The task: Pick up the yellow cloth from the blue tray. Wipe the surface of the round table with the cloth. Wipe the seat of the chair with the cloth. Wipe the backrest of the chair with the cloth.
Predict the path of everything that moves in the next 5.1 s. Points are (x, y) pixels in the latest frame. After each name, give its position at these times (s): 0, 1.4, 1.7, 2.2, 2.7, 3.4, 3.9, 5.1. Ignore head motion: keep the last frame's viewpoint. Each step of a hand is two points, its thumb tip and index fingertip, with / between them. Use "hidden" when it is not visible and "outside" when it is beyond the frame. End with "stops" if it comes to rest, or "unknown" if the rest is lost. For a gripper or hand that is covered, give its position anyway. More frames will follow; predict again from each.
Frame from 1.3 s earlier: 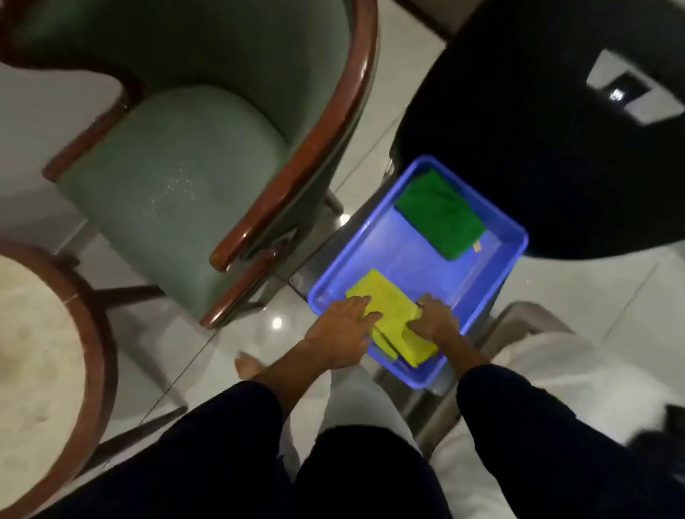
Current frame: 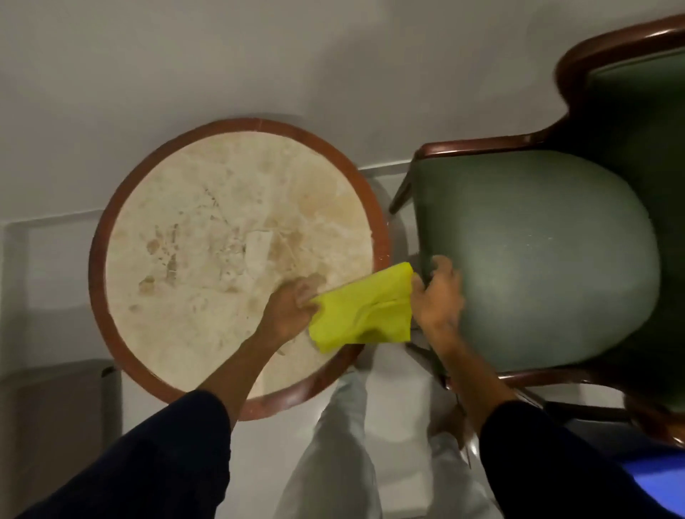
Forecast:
yellow cloth: (364, 308) (507, 260) (555, 279) (509, 249) (620, 248) (453, 273) (502, 303) outside
left hand: (319, 307)/(315, 290) (421, 229)/(414, 208) (422, 227)/(411, 203) (420, 224)/(408, 201) (419, 224)/(409, 201) (424, 233)/(413, 210) (476, 295)/(444, 255) outside
right hand: (418, 278)/(434, 263) (529, 259)/(559, 238) (539, 249)/(580, 251) (488, 243)/(507, 215) (616, 229)/(637, 218) (435, 281)/(424, 254) (514, 323)/(550, 359) outside

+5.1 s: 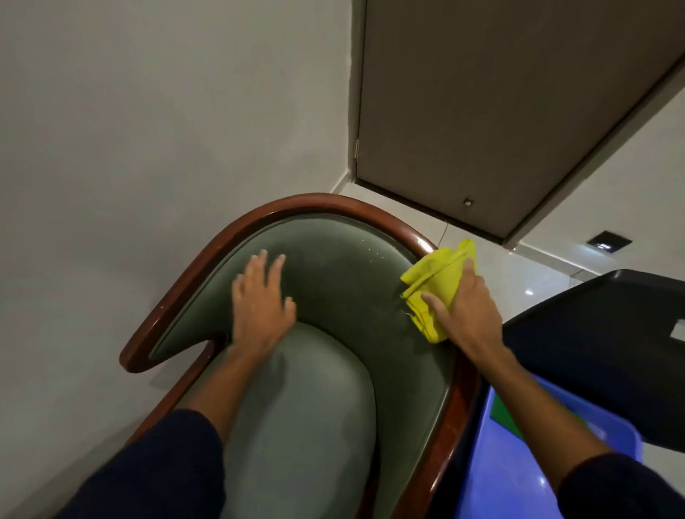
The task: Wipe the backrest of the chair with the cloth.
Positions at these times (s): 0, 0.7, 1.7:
yellow cloth: (437, 289) (235, 235) outside
left hand: (292, 296)/(276, 252) (234, 327)/(183, 279) outside
right hand: (425, 295)/(469, 263) (253, 258)/(227, 239) (348, 505)/(325, 501)

